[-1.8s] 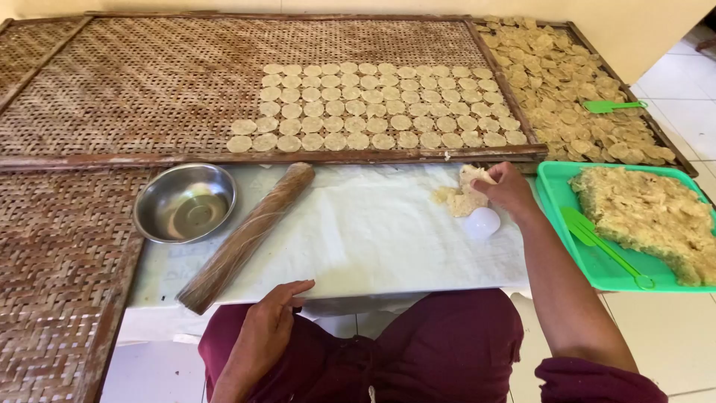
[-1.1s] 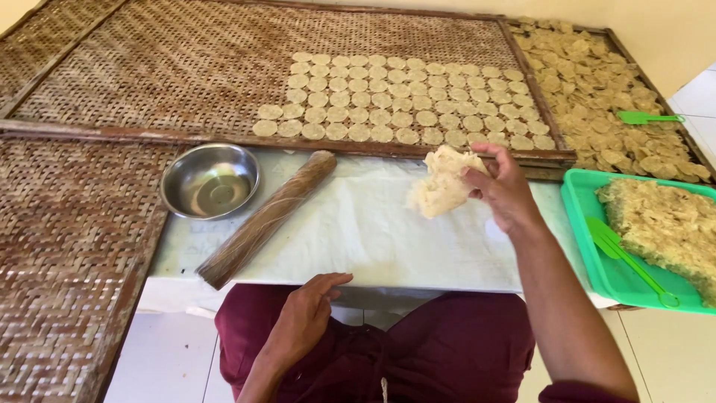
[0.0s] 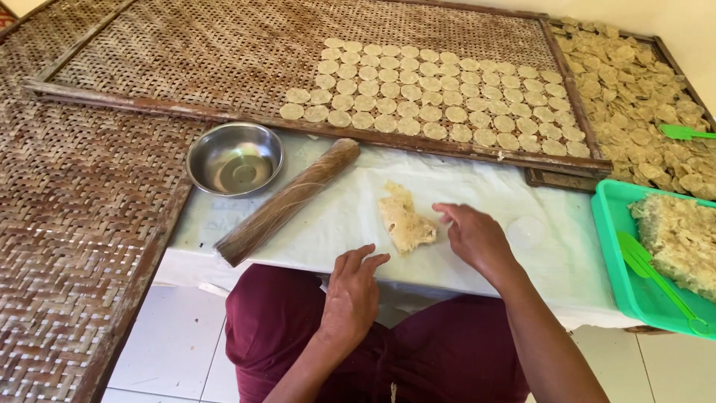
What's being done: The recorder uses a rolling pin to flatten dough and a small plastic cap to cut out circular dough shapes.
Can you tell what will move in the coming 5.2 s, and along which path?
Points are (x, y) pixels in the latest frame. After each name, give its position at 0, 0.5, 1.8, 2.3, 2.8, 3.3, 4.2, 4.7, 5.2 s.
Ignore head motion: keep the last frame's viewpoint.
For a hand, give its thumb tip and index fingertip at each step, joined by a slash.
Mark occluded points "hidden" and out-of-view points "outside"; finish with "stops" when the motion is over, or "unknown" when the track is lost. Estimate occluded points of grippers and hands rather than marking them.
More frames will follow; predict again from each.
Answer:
lump of yellow dough: (405, 221) (405, 227) (417, 240) stops
plastic-wrapped wooden rolling pin: (289, 201) (289, 201) (289, 201) (346, 215) (395, 211) (411, 206) (401, 162) (403, 165) (406, 221)
left hand: (366, 284)/(383, 258) (380, 283)/(393, 257) (294, 241)/(299, 196) (339, 238)/(332, 211) (337, 297)/(333, 295) (268, 137)/(339, 83) (390, 190)/(383, 157) (391, 177)/(387, 152) (388, 260)/(388, 221)
right hand: (456, 222)/(438, 207) (432, 197)/(403, 195) (534, 245)/(522, 230) (439, 221)/(420, 176) (443, 240)/(440, 207) (450, 249)/(447, 207) (431, 178)/(426, 160) (428, 172)/(427, 151) (453, 208)/(448, 183)

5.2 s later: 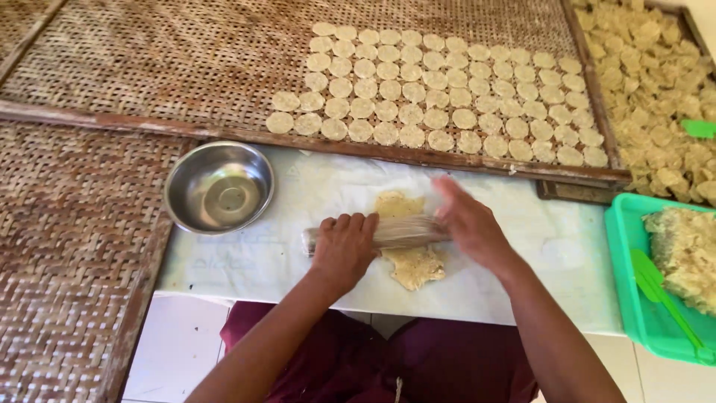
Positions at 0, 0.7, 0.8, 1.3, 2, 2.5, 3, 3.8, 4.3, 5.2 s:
lump of yellow dough: (409, 253) (408, 245) (409, 245) (415, 253) (415, 253) (415, 253) (415, 253) (415, 253) (415, 253) (409, 225)
plastic-wrapped wooden rolling pin: (386, 234) (342, 171) (354, 178) (383, 241) (386, 189) (387, 188) (389, 213) (390, 220) (393, 231) (393, 255)
left hand: (372, 256)/(372, 217) (328, 214)/(306, 171) (337, 220)/(318, 178) (368, 266)/(371, 225) (374, 176)/(368, 147) (375, 167)/(365, 132) (382, 217)/(366, 185) (371, 197)/(359, 169) (380, 222)/(367, 199) (374, 275)/(377, 234)
right hand: (440, 212)/(436, 182) (408, 220)/(407, 212) (414, 242)/(400, 225) (440, 222)/(437, 207) (431, 153)/(427, 131) (426, 155)/(426, 130) (436, 194)/(433, 169) (438, 190)/(433, 164) (446, 205)/(441, 179) (428, 219)/(425, 221)

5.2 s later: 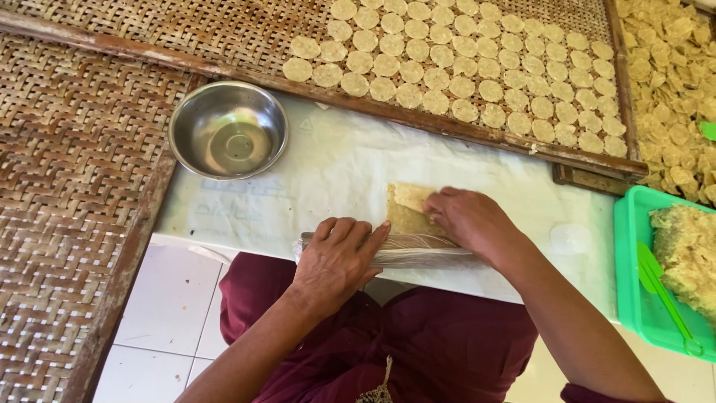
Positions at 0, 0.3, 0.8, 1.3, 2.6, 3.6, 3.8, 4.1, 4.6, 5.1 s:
plastic-wrapped wooden rolling pin: (399, 251) (396, 238) (388, 250) (398, 203) (403, 184) (402, 202) (406, 207) (403, 238) (401, 221) (403, 207)
left hand: (374, 267)/(385, 226) (372, 255)/(384, 213) (354, 269)/(365, 227) (392, 209)/(387, 166) (388, 157)/(378, 118) (375, 219)/(374, 183) (375, 222)/(380, 184) (383, 256)/(378, 212) (391, 216)/(381, 178) (389, 188)/(384, 151)
right hand: (437, 214)/(433, 215) (460, 220)/(454, 212) (465, 223)/(460, 208) (457, 183)/(452, 160) (454, 152)/(457, 125) (440, 213)/(448, 169) (446, 236)/(452, 184) (435, 266)/(445, 220) (446, 205)/(442, 179) (451, 186)/(449, 164)

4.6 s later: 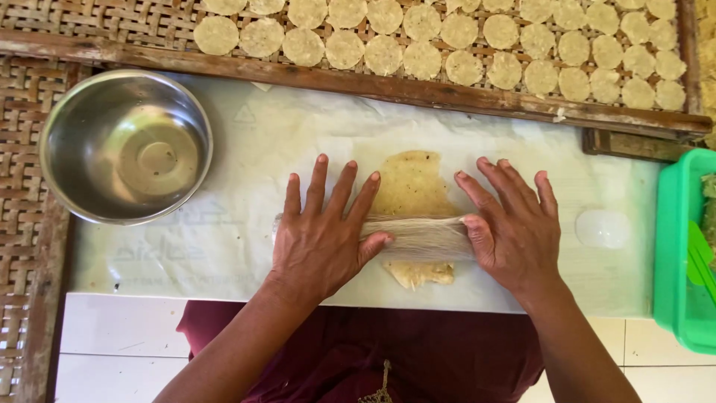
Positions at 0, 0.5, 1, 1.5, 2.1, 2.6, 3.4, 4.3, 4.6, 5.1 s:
plastic-wrapped wooden rolling pin: (403, 238) (405, 217) (415, 176) (425, 143) (422, 163) (408, 174) (395, 208) (412, 149) (418, 125) (412, 136)
left hand: (389, 232)/(373, 176) (385, 191)/(377, 134) (379, 114)/(376, 52) (348, 65)/(376, 26) (382, 92)/(372, 40) (370, 120)/(366, 61) (363, 179)/(346, 131) (379, 89)/(362, 32) (378, 18)/outside (376, 46)/outside
right hand: (463, 219)/(458, 174) (472, 192)/(469, 149) (484, 128)/(481, 84) (495, 61)/(495, 28) (477, 111)/(485, 64) (469, 131)/(479, 80) (461, 183)/(466, 141) (484, 88)/(496, 39) (484, 31)/outside (476, 51)/(476, 5)

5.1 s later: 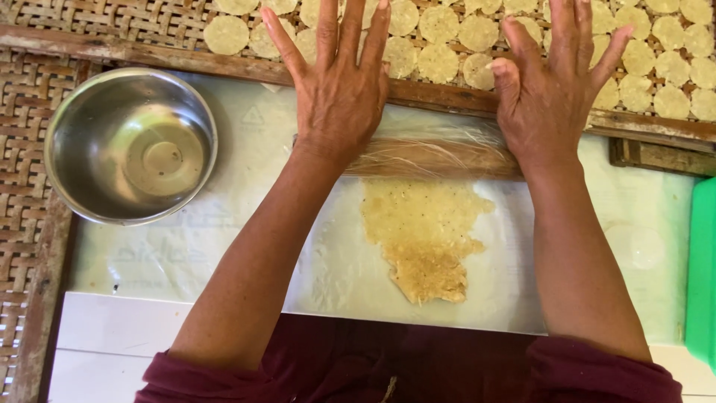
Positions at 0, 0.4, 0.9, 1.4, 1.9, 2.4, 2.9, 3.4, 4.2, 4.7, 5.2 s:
plastic-wrapped wooden rolling pin: (427, 154) (429, 169) (424, 196) (417, 235) (422, 234) (411, 271) (411, 287) (406, 228) (403, 243) (410, 244) (404, 252)
left hand: (388, 59)/outside (391, 98)/(382, 32) (396, 147)/(387, 84) (391, 215)/(382, 158) (376, 172)/(341, 102) (387, 286)/(348, 242) (380, 296)/(348, 259) (359, 189)/(362, 133) (364, 211)/(358, 153) (362, 161)/(331, 89) (360, 185)/(343, 125)
right hand: (500, 65)/(501, 10) (488, 99)/(494, 42) (484, 143)/(499, 84) (484, 220)/(501, 147) (498, 176)/(510, 113) (487, 261)/(480, 211) (491, 282)/(495, 230) (483, 170)/(485, 115) (461, 225)/(468, 161) (466, 195)/(472, 122) (464, 204)/(473, 138)

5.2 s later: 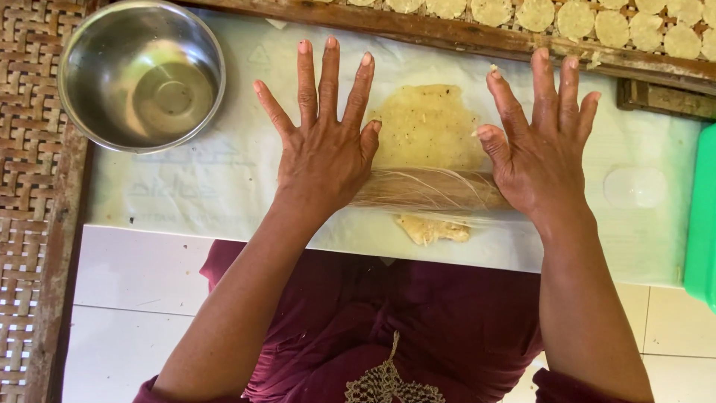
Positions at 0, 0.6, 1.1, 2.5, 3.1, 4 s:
plastic-wrapped wooden rolling pin: (423, 190) (420, 212) (426, 167) (449, 112) (424, 141) (414, 169)
left hand: (379, 124)/(363, 58) (370, 175)/(365, 114) (360, 99)/(367, 27) (369, 129)/(360, 92) (395, 102)/(382, 32) (377, 145)/(343, 90)
right hand: (487, 134)/(494, 73) (483, 187)/(492, 121) (493, 104)/(498, 37) (507, 162)/(525, 93) (488, 108)/(491, 42) (478, 148)/(485, 103)

